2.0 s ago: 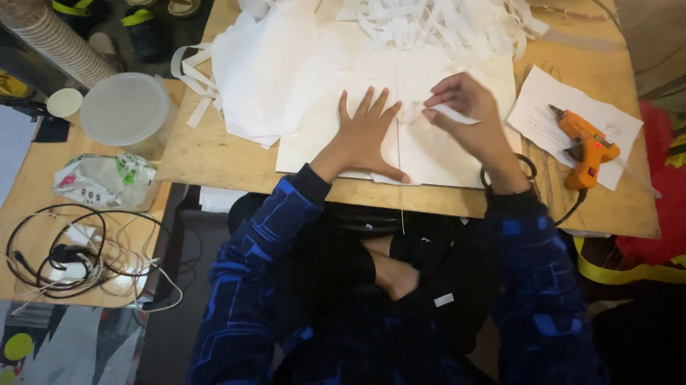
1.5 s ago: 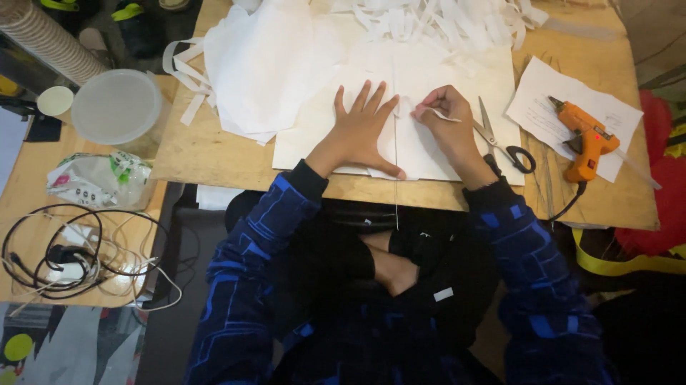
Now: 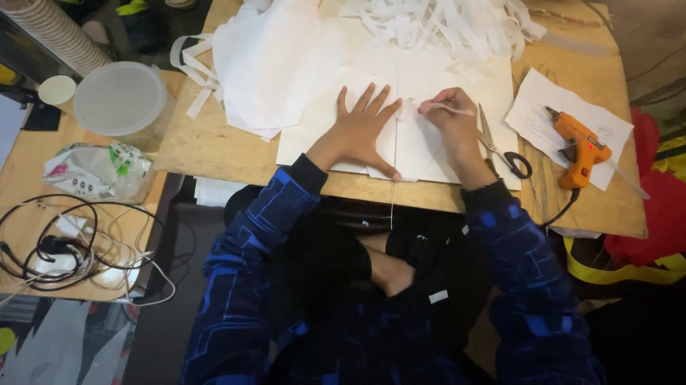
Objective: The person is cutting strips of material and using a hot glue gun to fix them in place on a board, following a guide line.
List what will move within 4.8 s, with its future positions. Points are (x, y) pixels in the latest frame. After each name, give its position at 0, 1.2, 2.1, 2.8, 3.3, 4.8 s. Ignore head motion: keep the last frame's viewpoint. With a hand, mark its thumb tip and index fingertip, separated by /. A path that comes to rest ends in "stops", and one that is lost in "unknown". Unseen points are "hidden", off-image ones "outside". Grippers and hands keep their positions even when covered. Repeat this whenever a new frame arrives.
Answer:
white fabric strip: (442, 108) (439, 117) (395, 148) (395, 150) (395, 152) (396, 157)
left hand: (404, 185)/(401, 104) (395, 120)/(398, 102) (389, 112)/(394, 108) (398, 125)/(394, 106) (400, 129)/(395, 106) (400, 144)/(399, 100)
right hand: (427, 107)/(438, 98) (420, 109)/(439, 96) (393, 170)/(397, 169) (397, 176)/(395, 172) (392, 179)/(392, 177) (426, 129)/(402, 115)

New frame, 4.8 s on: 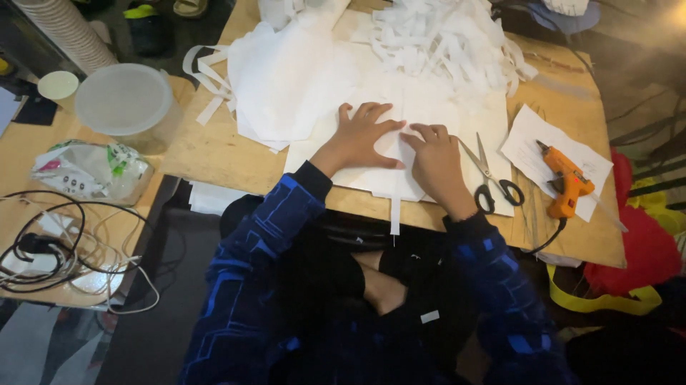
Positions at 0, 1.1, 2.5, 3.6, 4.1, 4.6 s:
white fabric strip: (397, 180) (395, 179) (399, 181) (409, 175) (407, 168) (408, 169)
left hand: (403, 167)/(403, 126) (386, 138)/(401, 125) (403, 151)/(401, 110) (402, 139)/(406, 114) (396, 135)/(395, 99) (399, 144)/(393, 95)
right hand: (426, 155)/(404, 140) (408, 177)/(394, 152) (401, 226)/(390, 203) (412, 137)/(413, 111) (405, 125)/(406, 102) (402, 134)/(408, 103)

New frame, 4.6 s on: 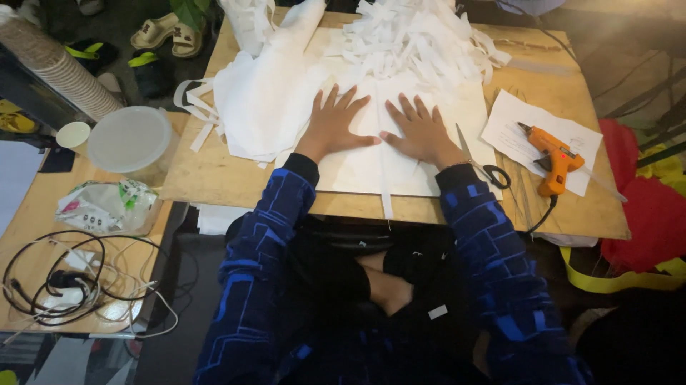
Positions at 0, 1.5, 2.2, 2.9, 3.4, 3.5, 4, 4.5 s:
white fabric strip: (384, 166) (368, 103) (384, 89) (369, 106) stops
orange hot glue gun: (556, 153) (572, 137) (573, 138) (587, 112) (462, 133) (457, 135) (431, 140) (425, 139)
left hand: (379, 144)/(369, 99) (386, 85)/(383, 89) (389, 103)/(385, 73) (381, 167)/(376, 149) (390, 176)/(382, 137) (391, 176)/(381, 137) (392, 183)/(383, 136) (391, 184)/(383, 134)
right hand: (382, 135)/(386, 104) (574, 151)/(562, 160) (575, 152)/(554, 159) (575, 140)/(579, 117) (462, 151)/(474, 138) (456, 153)/(469, 140) (431, 161)/(444, 148) (424, 159)/(438, 148)

